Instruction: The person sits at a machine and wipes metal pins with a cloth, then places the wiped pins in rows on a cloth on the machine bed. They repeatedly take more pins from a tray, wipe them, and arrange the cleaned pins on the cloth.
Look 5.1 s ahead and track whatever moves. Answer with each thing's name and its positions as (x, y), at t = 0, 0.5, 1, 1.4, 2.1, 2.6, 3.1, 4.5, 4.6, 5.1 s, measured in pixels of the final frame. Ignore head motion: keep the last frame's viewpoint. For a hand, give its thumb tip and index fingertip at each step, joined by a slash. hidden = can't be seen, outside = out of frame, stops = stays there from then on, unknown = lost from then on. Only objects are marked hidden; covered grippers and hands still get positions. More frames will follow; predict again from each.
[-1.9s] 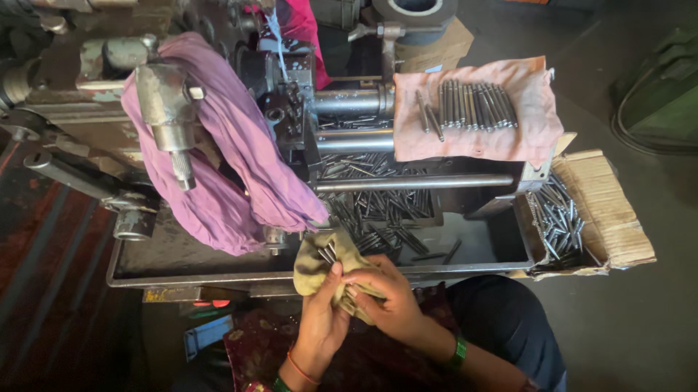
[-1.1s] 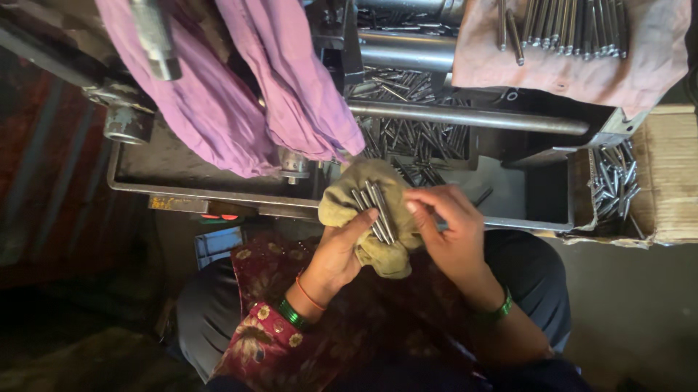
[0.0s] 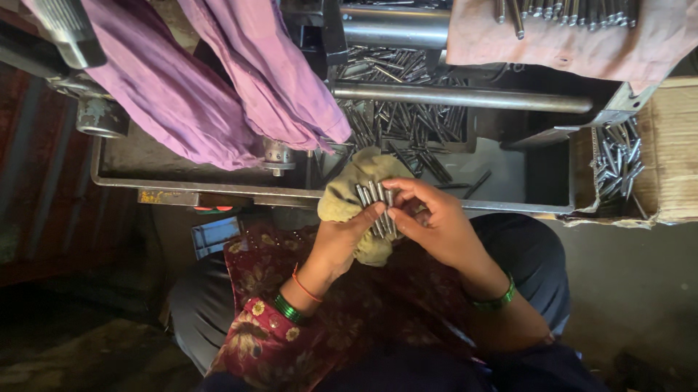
olive-yellow wiping cloth: (365, 201) (373, 212) (360, 199) (359, 195) (351, 196) (367, 201) (376, 208) (374, 211) (374, 211) (363, 209)
small bunch of steel pins: (376, 209) (375, 209) (366, 201) (365, 201) (353, 198) (365, 202) (375, 207) (391, 218) stops
steel pin: hidden (413, 188) (399, 214) (398, 214) (392, 211) (486, 135) outside hidden hidden hidden
left hand: (378, 208)/(373, 184) (373, 205)/(372, 181) (364, 198)/(365, 180) (367, 201)/(363, 182) (363, 191)/(355, 171) (371, 195)/(369, 182) (377, 196)/(380, 185) (400, 223)/(388, 192) (400, 224)/(389, 192) (397, 223)/(381, 195)
right hand: (393, 216)/(386, 185) (410, 200)/(397, 180) (382, 223)/(391, 204) (382, 217)/(381, 192) (387, 210)/(388, 195) (491, 137)/(479, 106) outside (410, 170)/(406, 166) (414, 171)/(408, 159) (393, 209)/(393, 191)

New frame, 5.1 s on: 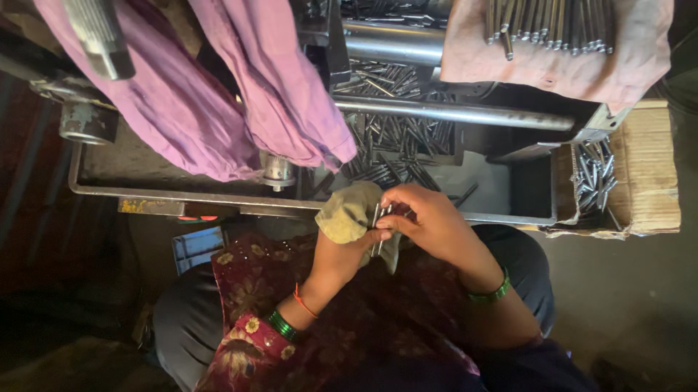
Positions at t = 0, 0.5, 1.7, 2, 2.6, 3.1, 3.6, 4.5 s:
steel pin: hidden (395, 212) outside outside outside outside outside outside
steel pin: hidden (370, 208) (346, 193) (346, 191) (345, 193) (352, 195) stops
left hand: (388, 234)/(372, 206) (379, 222)/(369, 206) (356, 201)/(354, 189) (357, 200)/(356, 187) (355, 202)/(349, 187) (361, 204)/(362, 195) stops
right hand: (384, 221)/(385, 202) (403, 202)/(407, 194) outside outside outside outside outside outside

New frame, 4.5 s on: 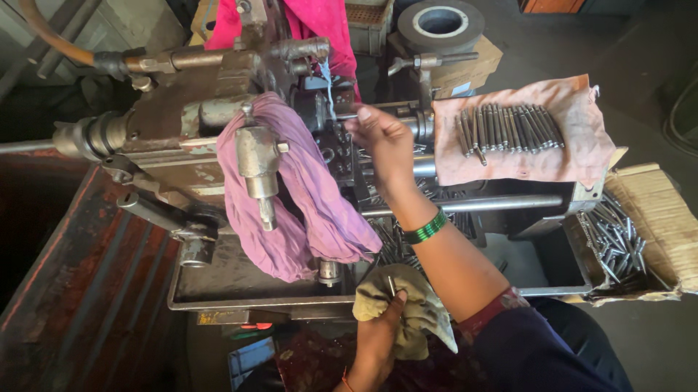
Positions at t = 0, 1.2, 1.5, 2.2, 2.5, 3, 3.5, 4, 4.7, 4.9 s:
steel pin: (392, 286) (389, 282) (399, 287) (415, 283) (413, 280) (426, 280) (526, 122) hidden hidden hidden
left hand: (402, 294)/(402, 286) (393, 291)/(388, 279) (401, 298)/(395, 280) (405, 301)/(400, 284) (399, 296)/(397, 283) (390, 291)/(389, 278) (389, 288)/(395, 284) stops
right hand: (363, 113)/(353, 109) (418, 271)/(412, 258) (411, 289)/(405, 275) (434, 267)/(425, 264) (415, 283)/(404, 278) (426, 280)/(421, 274) (522, 124)/(526, 113) (483, 170)/(488, 152) (468, 153)/(489, 143) (464, 171)/(479, 145)

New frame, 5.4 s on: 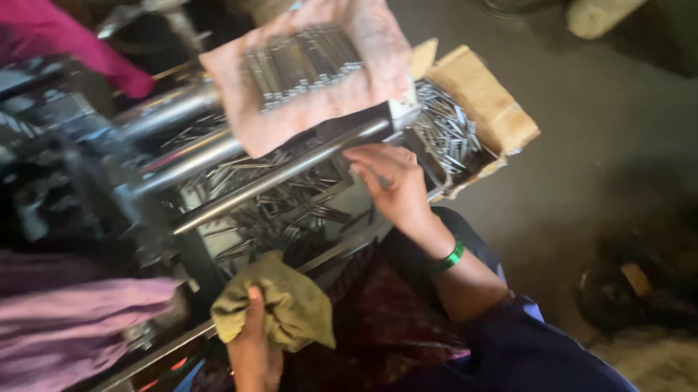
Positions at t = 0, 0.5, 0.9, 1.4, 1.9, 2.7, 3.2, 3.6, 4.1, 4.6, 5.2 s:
olive-yellow wiping cloth: (274, 303) (276, 301) (274, 301) (275, 301) (275, 300) (280, 300) (279, 300) (291, 295) (267, 286) (276, 286) (299, 282)
large handful of steel pins: hidden hidden hidden hidden hidden hidden hidden hidden (432, 109) (445, 98) (381, 169)
left hand: (254, 292)/(257, 275) (251, 288)/(253, 273) (252, 287)/(253, 277) (253, 287)/(254, 274) (253, 285)/(254, 273) (260, 286)/(258, 274) (258, 287)/(257, 276) (257, 296)/(269, 276) (268, 330)/(273, 291) (240, 325)/(258, 286) (241, 303)/(284, 256)
right hand: (357, 171)/(352, 156) (454, 142)/(457, 139) (452, 157)/(450, 157) (454, 160)/(450, 157) (415, 120)/(415, 114) (448, 122)/(441, 112) (411, 129)/(436, 105) (408, 123)/(438, 92) (418, 119)/(433, 107) (434, 100)/(442, 99) (385, 185)/(372, 187)

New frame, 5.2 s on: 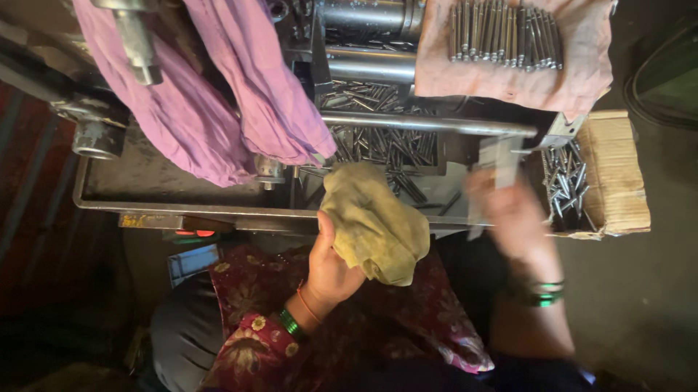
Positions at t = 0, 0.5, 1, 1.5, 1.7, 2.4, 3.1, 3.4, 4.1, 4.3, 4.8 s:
olive-yellow wiping cloth: (372, 223) (343, 218) (329, 215) (350, 228) stops
large handful of steel pins: (497, 172) (353, 211) (331, 211) (338, 219) (351, 222) (348, 217) stops
left hand: (319, 209)/(370, 195) (311, 209)/(354, 192) (297, 200)/(328, 183) (321, 201)/(343, 194) (337, 209)/(357, 202) (337, 208)/(356, 205) (339, 211)/(354, 205) (333, 212)/(351, 207) (331, 207)/(347, 202) (333, 209)/(352, 201) (337, 210)/(353, 205)
right hand: (493, 188)/(474, 184) (358, 231)/(366, 194) (372, 245)/(360, 199) (458, 135)/(458, 132) (480, 9)/outside outside outside outside outside outside outside

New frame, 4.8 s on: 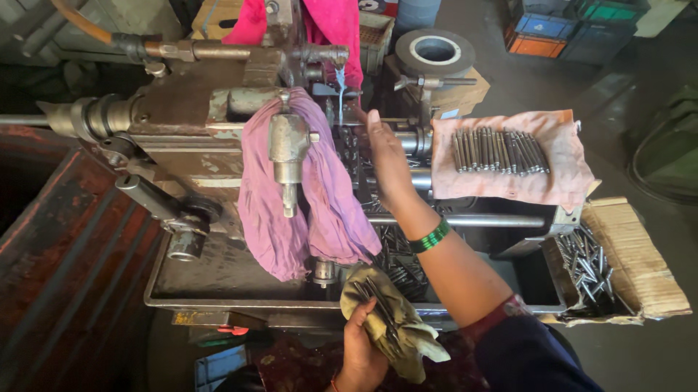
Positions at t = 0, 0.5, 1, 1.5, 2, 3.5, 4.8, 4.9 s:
olive-yellow wiping cloth: (388, 320) (382, 319) (387, 311) (390, 308) (380, 312) (401, 315) (380, 298) (379, 298)
large handful of steel pins: (377, 307) (375, 309) (378, 306) (386, 309) (394, 306) (396, 311) (366, 302) (366, 302)
left hand: (371, 301)/(385, 295) (365, 300)/(381, 291) (345, 293)/(375, 275) (353, 295)/(380, 276) (358, 302)/(389, 285) (349, 298)/(389, 280) (323, 293)/(354, 271) (323, 290)/(355, 271)
right hand: (377, 116)/(354, 114) (390, 185)/(393, 152) (421, 272)/(398, 277) (407, 301)/(403, 289) (395, 280)/(398, 274) (416, 269)/(414, 271) (424, 304)/(417, 290) (424, 302)/(416, 288)

